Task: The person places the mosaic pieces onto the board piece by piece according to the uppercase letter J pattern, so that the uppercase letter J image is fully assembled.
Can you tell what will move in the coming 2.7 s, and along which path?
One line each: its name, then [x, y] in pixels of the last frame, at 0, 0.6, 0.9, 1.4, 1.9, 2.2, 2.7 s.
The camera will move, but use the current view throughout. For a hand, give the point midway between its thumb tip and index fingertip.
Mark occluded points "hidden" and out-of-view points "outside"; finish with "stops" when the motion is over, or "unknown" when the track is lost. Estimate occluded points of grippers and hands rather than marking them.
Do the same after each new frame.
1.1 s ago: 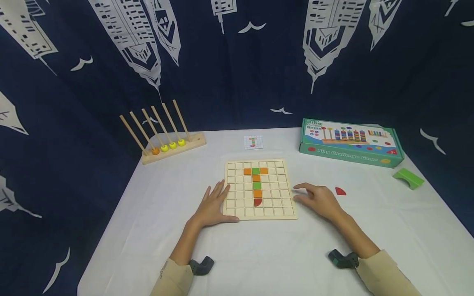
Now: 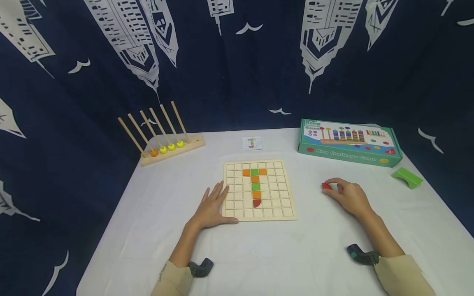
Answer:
red quarter-circle mosaic piece: [327, 187] [311, 186] [316, 182] [312, 182] [294, 183] [264, 194] [247, 202]
right hand: [330, 187] [314, 187] [325, 182] [319, 184] [300, 185] [270, 195] [253, 204]

